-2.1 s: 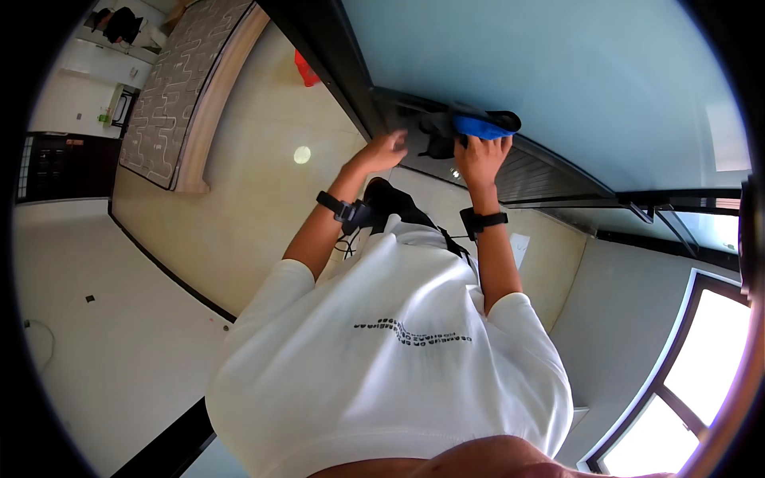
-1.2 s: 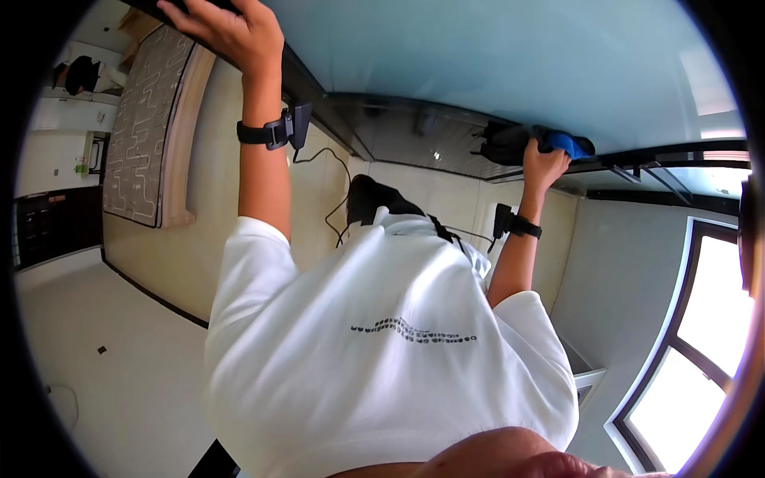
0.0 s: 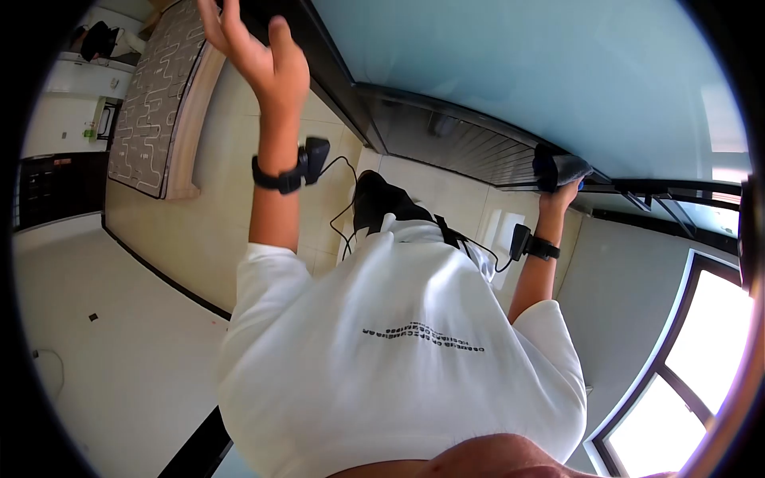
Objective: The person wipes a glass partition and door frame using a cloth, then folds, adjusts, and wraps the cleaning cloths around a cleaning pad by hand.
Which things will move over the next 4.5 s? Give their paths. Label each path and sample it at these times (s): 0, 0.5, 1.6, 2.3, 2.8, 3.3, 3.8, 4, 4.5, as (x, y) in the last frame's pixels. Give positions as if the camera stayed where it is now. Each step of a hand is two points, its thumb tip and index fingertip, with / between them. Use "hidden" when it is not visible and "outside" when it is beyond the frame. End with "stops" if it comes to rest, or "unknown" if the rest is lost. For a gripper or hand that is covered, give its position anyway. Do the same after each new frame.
blue and gray cleaning cloth: (559, 168) (400, 128) (387, 107) (519, 156) (434, 120) (515, 142) (567, 170) (528, 154) (508, 145)
left hand: (299, 20)/outside (372, 138)/(364, 107) (355, 97)/(345, 96) (506, 167)/(519, 144) (412, 138)/(416, 113) (505, 155)/(515, 143) (537, 175)/(543, 168) (483, 157)/(478, 151) (484, 137)/(491, 130)
right hand: (578, 164)/(569, 153) (398, 114)/(405, 119) (400, 109)/(419, 114) (549, 154)/(544, 143) (429, 131)/(444, 123) (531, 148)/(535, 155) (566, 167)/(570, 171) (502, 143)/(511, 140) (519, 149)/(529, 139)

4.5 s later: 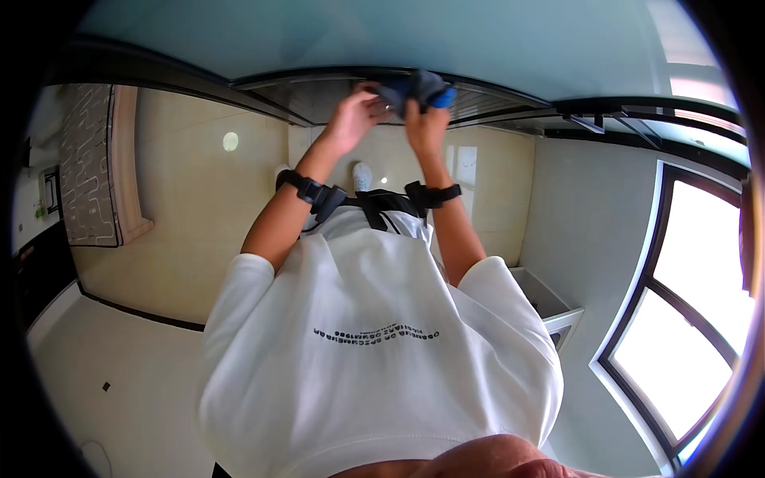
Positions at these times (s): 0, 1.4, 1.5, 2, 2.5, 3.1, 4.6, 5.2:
blue and gray cleaning cloth: (414, 92) (242, 109) (230, 113) (252, 107) (157, 98) (177, 103) (177, 94) (210, 107)
left hand: (383, 91)/(392, 81) (218, 113)/(238, 113) (210, 116)/(227, 115) (232, 114)/(250, 124) (148, 121)/(147, 100) (155, 124)/(160, 96) (171, 133)/(172, 81) (207, 135)/(193, 96)
right hand: (427, 93)/(437, 79) (237, 111)/(255, 102) (228, 111)/(248, 102) (246, 107)/(271, 100) (151, 109)/(174, 92) (182, 100)/(199, 92) (162, 71)/(192, 77) (192, 111)/(217, 103)

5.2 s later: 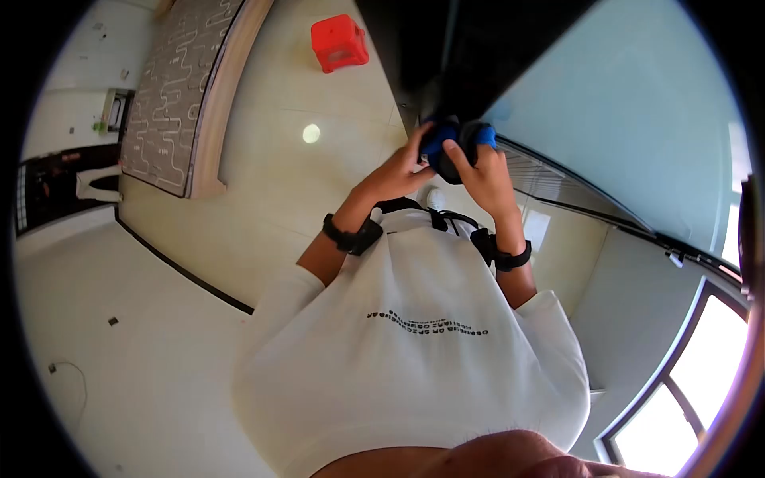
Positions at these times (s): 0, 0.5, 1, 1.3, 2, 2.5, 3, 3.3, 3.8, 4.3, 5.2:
blue and gray cleaning cloth: (457, 145) (500, 129) (526, 128) (503, 138) hidden (542, 84) (568, 58) hidden (533, 128) hidden outside
left hand: (435, 167)/(429, 117) (480, 143)/(483, 104) (481, 137)/(472, 84) (459, 146)/(462, 123) (543, 66)/(531, 58) (445, 91)/(470, 117) (422, 37)/(465, 51) outside outside outside (381, 5)/outside
right hand: (449, 144)/(465, 146) (503, 132)/(515, 148) (485, 163)/(536, 120) (470, 154)/(489, 132) unknown

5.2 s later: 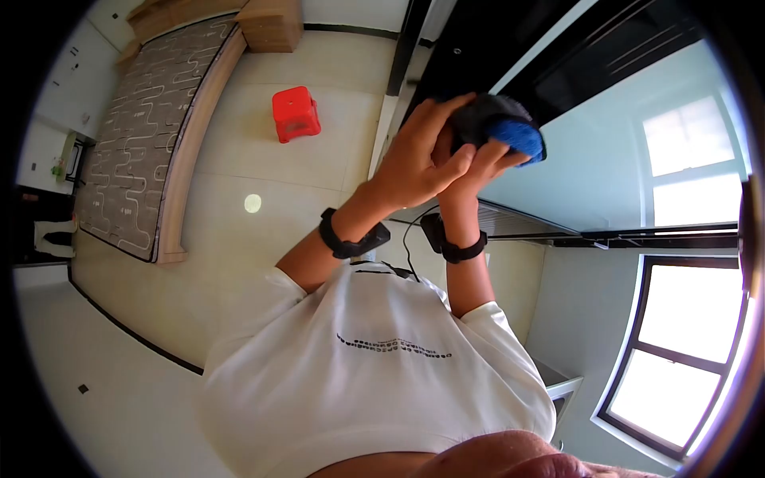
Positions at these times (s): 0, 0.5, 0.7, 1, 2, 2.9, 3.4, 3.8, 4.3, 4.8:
blue and gray cleaning cloth: (496, 125) (473, 102) (445, 108) (423, 137) (401, 137) (348, 144) (453, 122) (413, 147) (460, 76) (411, 144)
left hand: (464, 153)/(463, 102) (435, 107)/(438, 68) (420, 115)/(412, 83) (399, 154)/(388, 100) (390, 158)/(379, 102) (355, 168)/(344, 121) (443, 129)/(452, 77) (393, 148)/(383, 120) (409, 110)/(405, 65) (394, 139)/(389, 133)
right hand: (448, 126)/(480, 117) (421, 121)/(423, 95) (413, 130)/(409, 107) (403, 153)/(397, 134) (396, 156)/(391, 141) (367, 164)/(359, 158) (421, 144)/(436, 107) (395, 161)/(392, 138) (428, 107)/(427, 89) (394, 162)/(392, 148)

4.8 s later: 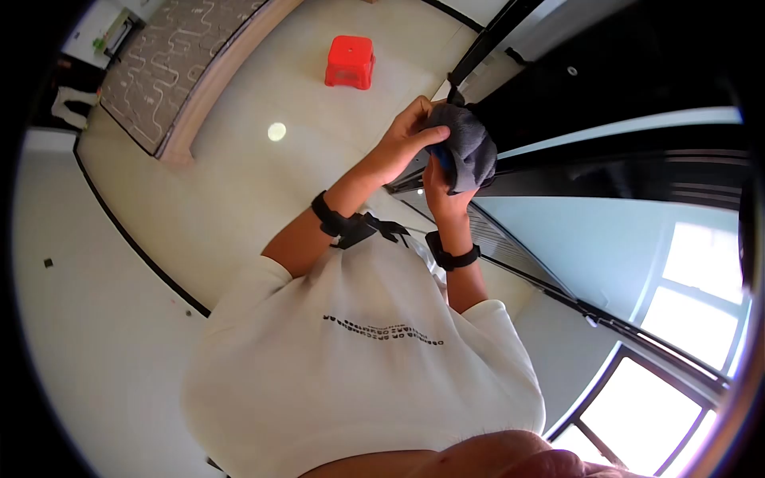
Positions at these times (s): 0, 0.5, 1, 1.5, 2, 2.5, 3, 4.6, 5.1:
blue and gray cleaning cloth: (463, 143) (488, 123) (465, 116) (446, 182) (487, 182) (506, 130) (531, 74) (521, 105) (533, 123)
left hand: (448, 131)/(444, 121) (459, 109)/(469, 80) (434, 104)/(471, 91) (421, 130)/(451, 144) (452, 92)/(482, 106) (467, 30)/(504, 55) (504, 24)/(520, 33) (487, 78)/(542, 92) (502, 60)/(550, 57)
right hand: (434, 153)/(439, 138) (446, 122)/(477, 98) (450, 101)/(473, 101) (441, 149)/(469, 163) (487, 136)/(520, 146) (501, 102)/(520, 122) (530, 63)/(544, 71) (506, 95)/(515, 146) (471, 141)/(495, 178)

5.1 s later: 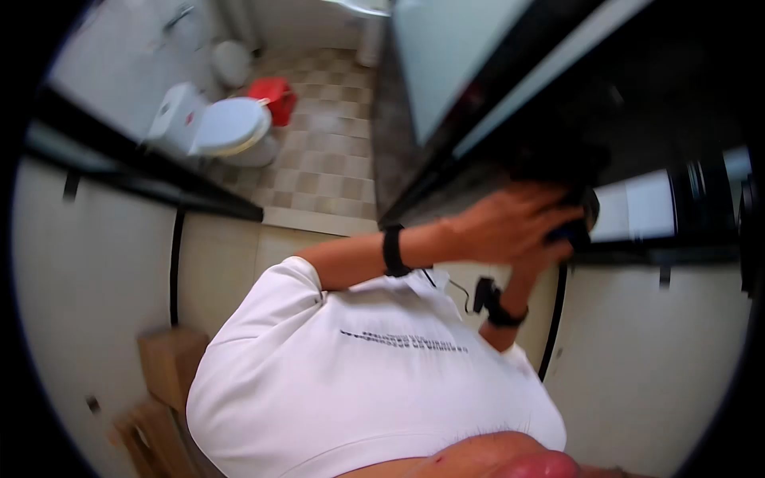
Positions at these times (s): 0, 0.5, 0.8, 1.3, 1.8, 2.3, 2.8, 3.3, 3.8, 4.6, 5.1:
blue and gray cleaning cloth: (567, 213) (373, 173) (225, 206) (176, 201) (121, 130) (120, 135) (119, 105) (108, 112) (133, 141) (112, 141) (95, 128)
left hand: (553, 259)/(578, 229) (371, 209)/(335, 136) (213, 221)/(197, 180) (165, 208)/(150, 185) (118, 144)/(99, 139) (126, 142)/(107, 139) (120, 116)/(107, 128) (115, 124)/(96, 143) (137, 146)/(115, 158) (111, 134)/(93, 151) (93, 123)/(74, 137)
right hand: (572, 253)/(572, 223) (352, 201)/(368, 155) (249, 228)/(229, 183) (183, 204)/(164, 180) (136, 122)/(111, 111) (135, 122)/(112, 123) (124, 100)/(109, 92) (114, 98)/(101, 89) (146, 127)/(124, 128) (137, 152)/(111, 133) (111, 143)/(98, 115)

